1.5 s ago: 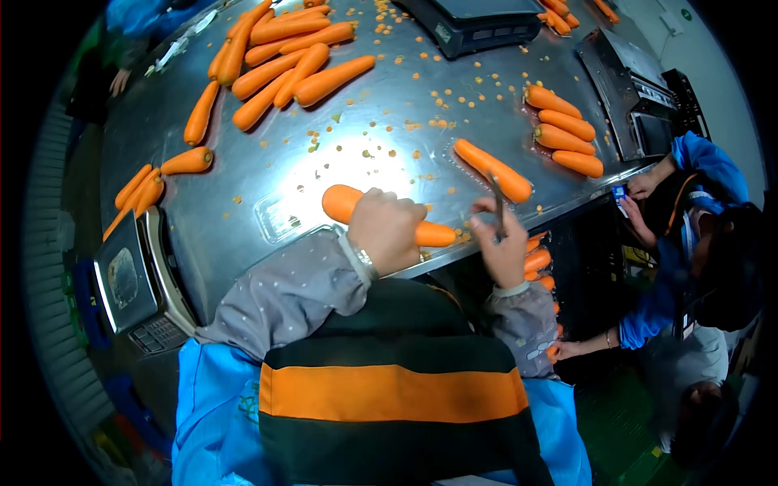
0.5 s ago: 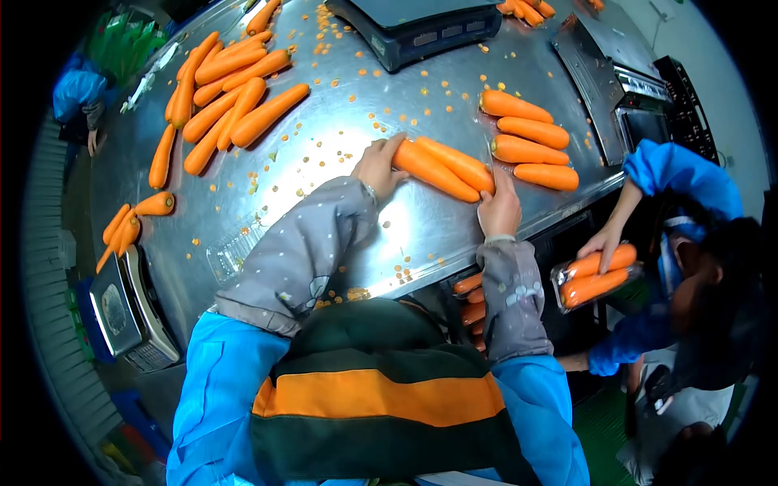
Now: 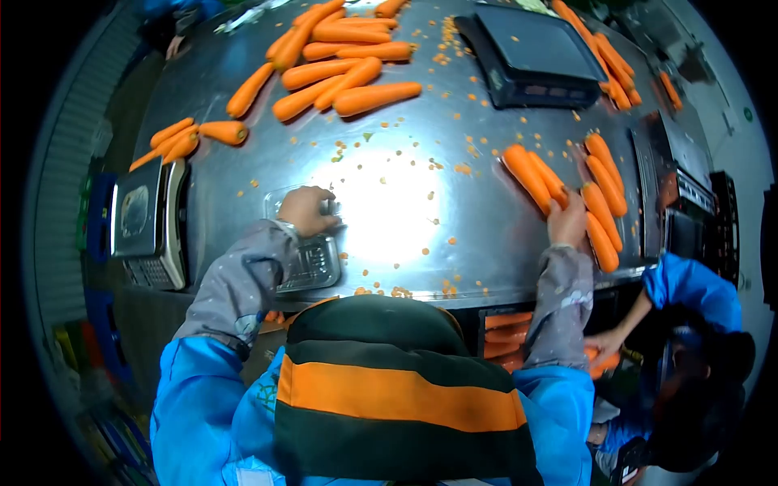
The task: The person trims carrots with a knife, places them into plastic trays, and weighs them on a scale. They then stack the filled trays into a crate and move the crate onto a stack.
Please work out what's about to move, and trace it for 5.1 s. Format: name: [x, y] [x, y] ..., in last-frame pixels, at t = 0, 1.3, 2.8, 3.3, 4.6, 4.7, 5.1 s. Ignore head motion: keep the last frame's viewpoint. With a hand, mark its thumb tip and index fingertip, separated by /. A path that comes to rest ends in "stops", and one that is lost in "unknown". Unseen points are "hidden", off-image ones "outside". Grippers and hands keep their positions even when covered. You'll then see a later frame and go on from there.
curved knife: hidden [524, 242] [418, 239] [375, 230] [363, 226] [338, 218] [235, 235]
clear plastic tray: [298, 209] [487, 244] [452, 234] stops
clear plastic tray: [300, 225] hidden hidden [294, 170] stops
carrot: [376, 97] [382, 94] [239, 222] [138, 212] [140, 203] [137, 255] [260, 361]
left hand: [335, 219]/[330, 200] [361, 106]/[352, 74] [224, 219]/[238, 206] [144, 201]/[124, 194] [143, 225]/[139, 226] [139, 275]/[137, 271] [262, 362]/[264, 363]
right hand: [555, 203]/[563, 189] [499, 254]/[510, 250] [393, 255]/[391, 249] [366, 253]/[364, 249] [361, 262]/[369, 258] [345, 260]/[349, 254] [232, 256]/[228, 242]

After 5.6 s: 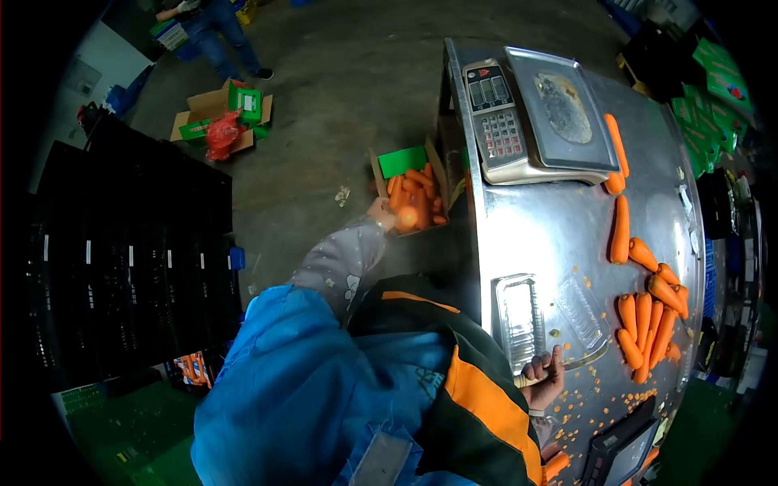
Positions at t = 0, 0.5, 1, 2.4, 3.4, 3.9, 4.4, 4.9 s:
curved knife: [562, 368] [566, 346] [530, 359] [589, 445] [543, 425] [545, 448] [519, 483] outside
carrot: [614, 182] [614, 182] [614, 182] [577, 373] [539, 402] [577, 400] [527, 455] [512, 471]
left hand: [401, 220]/[391, 208] [389, 278]/[387, 274] [559, 179]/[564, 174] [576, 339]/[588, 336] [528, 398]/[547, 398] [569, 423]/[573, 411] [544, 407]/[545, 404] [602, 287]/[614, 284]
right hand: [560, 359]/[557, 343] [553, 342]/[551, 331] [516, 371]/[514, 366] [582, 437]/[587, 417] [536, 443]/[547, 438] [534, 435]/[551, 428] [512, 466]/[521, 473] outside

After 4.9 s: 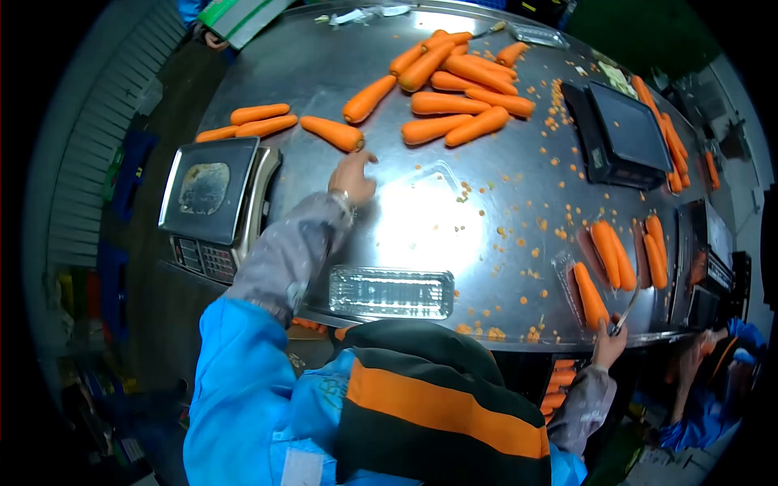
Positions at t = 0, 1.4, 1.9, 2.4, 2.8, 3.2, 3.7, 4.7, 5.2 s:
curved knife: [624, 315] [509, 283] [489, 282] [486, 296] [491, 294] [486, 300] [506, 298] [532, 342] [603, 356]
carrot: [333, 132] [234, 216] [197, 221] [194, 186] [208, 167] [213, 170] [237, 154] [471, 331] [563, 329]
left hand: [369, 179]/[369, 161] [253, 235]/[238, 199] [250, 211]/[230, 175] [233, 195]/[213, 172] [207, 175]/[194, 162] [193, 173]/[197, 164] [211, 119]/[223, 101] [488, 352]/[488, 339] [545, 318]/[569, 303]
right hand: [600, 321]/[614, 314] [494, 291]/[484, 279] [474, 301]/[471, 296] [467, 313]/[467, 308] [470, 317]/[471, 312] [466, 316]/[462, 318] [482, 320]/[481, 313] [525, 342]/[528, 330] [578, 349]/[578, 340]

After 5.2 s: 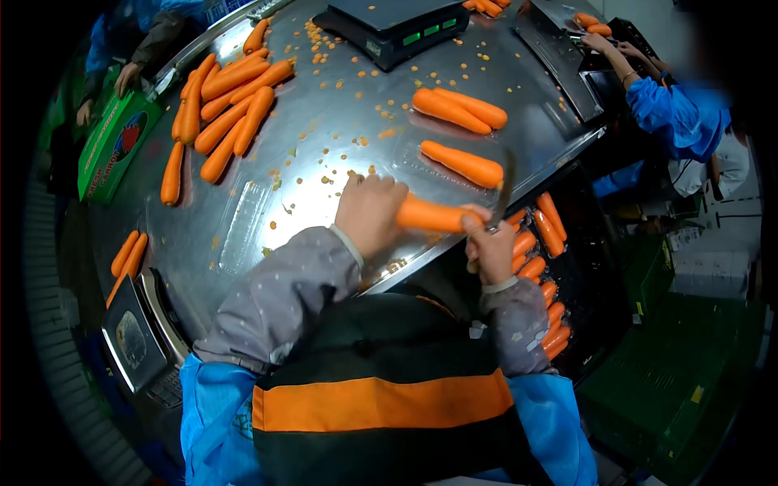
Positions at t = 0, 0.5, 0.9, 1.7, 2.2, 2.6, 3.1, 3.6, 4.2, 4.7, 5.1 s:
curved knife: [501, 204] [466, 178] [440, 170] [384, 153] [517, 178] [479, 185] [417, 197] [368, 234] [389, 216] [429, 198] [457, 187]
clear plastic tray: [455, 171] [458, 163] [478, 137] [502, 119] [502, 119] [502, 119] [502, 119] [502, 119] [502, 119] [502, 119] hidden
clear plastic tray: [246, 226] [246, 226] [240, 228] [354, 189] [456, 164] stops
carrot: [463, 164] [469, 157] [491, 131] [511, 110] [511, 110] [511, 110] [511, 110] [511, 110] [511, 110] [511, 110] hidden
carrot: [428, 215] [436, 161] [460, 138] [496, 122] [496, 122] [496, 122] [496, 122] [496, 122] [496, 122] [496, 122] hidden
carrot: [254, 119] [254, 119] [254, 119] [254, 119] [254, 119] [270, 138] [268, 188] [310, 240] [330, 237] [406, 189] [455, 162]
carrot: [222, 153] [222, 153] [222, 153] [222, 153] [222, 153] [252, 139] [250, 148] [250, 148] [250, 148] [250, 148] hidden
left hand: [397, 220]/[408, 188] [410, 162]/[415, 141] [291, 191]/[272, 175] [280, 247]/[282, 241] [249, 147]/[215, 130] [262, 173]/[254, 149] [246, 155]/[249, 158] [345, 234]/[340, 222] [347, 244]/[340, 234] [214, 151]/[232, 155] [286, 184]/[258, 163]
right hand: [462, 220]/[459, 211] [450, 178]/[459, 151] [475, 154]/[476, 129] [372, 180]/[368, 175] [502, 189]/[513, 184] [489, 207]/[491, 202] [412, 229]/[408, 217] [397, 229]/[381, 218] [381, 231]/[374, 214] [425, 216]/[426, 189] [471, 183]/[478, 157]

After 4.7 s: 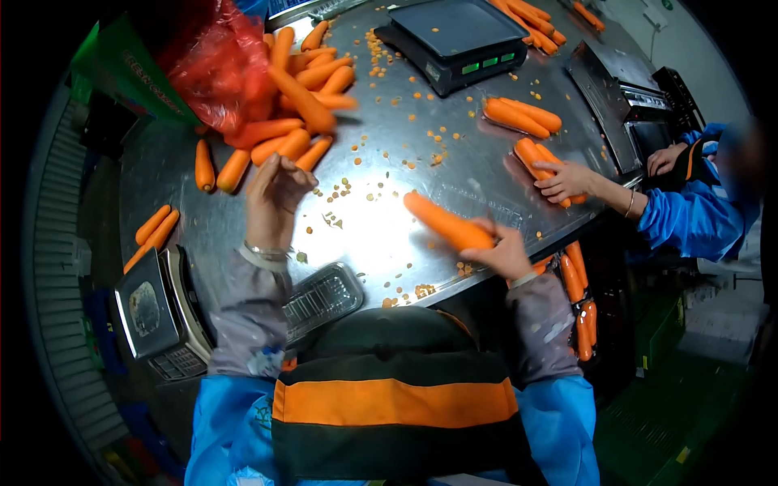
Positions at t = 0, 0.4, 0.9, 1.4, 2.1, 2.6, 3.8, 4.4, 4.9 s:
curved knife: [470, 236] [496, 228] [524, 220] [485, 253] [459, 246] [465, 271] [570, 249] [563, 199] [558, 186]
clear plastic tray: [481, 209] [481, 209] [481, 209] [481, 209] [481, 209] [481, 209] [481, 209] [522, 205] [522, 202]
carrot: [450, 224] [497, 201] [505, 194] [505, 194] [505, 194] [505, 194] [505, 194] [519, 193] [529, 194]
carrot: hidden [362, 202] [362, 202] [386, 235] [399, 282] [389, 270] [485, 208] [511, 211] [515, 209]
left hand: [272, 158]/[290, 166] [331, 195]/[306, 168] [358, 217]/[352, 195] [382, 246]/[392, 222] [409, 300]/[409, 286] [397, 282]/[390, 274] [515, 231]/[504, 193] [505, 228]/[506, 177] [502, 222]/[496, 176]
right hand: [463, 254]/[468, 226] [509, 223]/[520, 200] [498, 237]/[509, 223] [460, 263]/[455, 256] [434, 278]/[422, 272] [445, 268]/[445, 263] [547, 242]/[547, 232] [547, 216]/[553, 197] [550, 206]/[548, 188]

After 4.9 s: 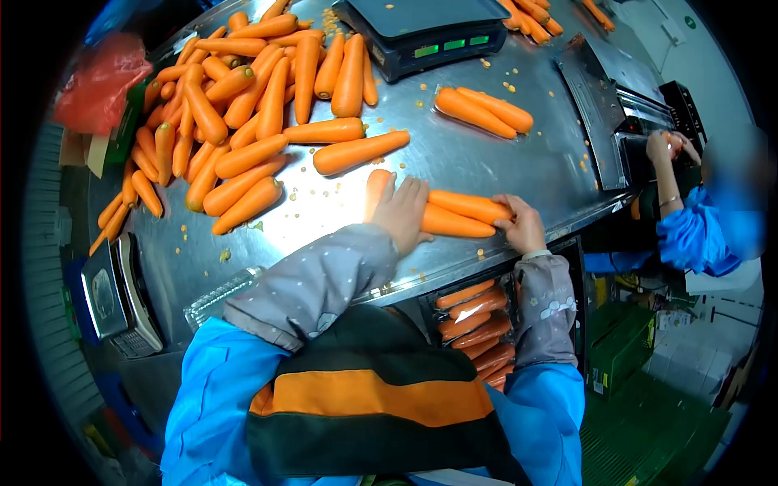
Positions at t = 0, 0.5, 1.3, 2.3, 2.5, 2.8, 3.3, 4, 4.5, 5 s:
curved knife: [507, 202] [501, 187] [411, 262] [423, 228] [407, 242] [366, 261] [372, 222] [446, 260] [513, 252] [509, 202]
clear plastic tray: [459, 216] [543, 179] stops
carrot: [469, 207] [554, 173] stops
carrot: [450, 222] [535, 179] stops
long carrot: [378, 197] [362, 210] [352, 254] [350, 239] [337, 251] [318, 267] [319, 266] [421, 245] [479, 234] [475, 200]
clear plastic tray: [225, 300] [225, 300] [225, 300] [225, 300] [225, 300] [225, 300] [225, 300] [233, 305] [220, 311] [452, 211]
left hand: [432, 236]/[429, 182] [370, 223]/[344, 179] [354, 284]/[354, 256] [316, 257]/[310, 241] [317, 275]/[318, 247] [319, 280]/[319, 274] [318, 282]/[317, 276] [227, 337]/[222, 331] [243, 306]/[239, 305] [401, 248]/[416, 228]
right hand: [498, 222]/[499, 200] [478, 197]/[481, 183] [388, 255]/[381, 241] [395, 229]/[387, 217] [397, 240]/[380, 236] [389, 266]/[369, 257] [390, 243]/[376, 232] [412, 276]/[410, 255] [466, 272]/[470, 241] [481, 230]/[491, 203]

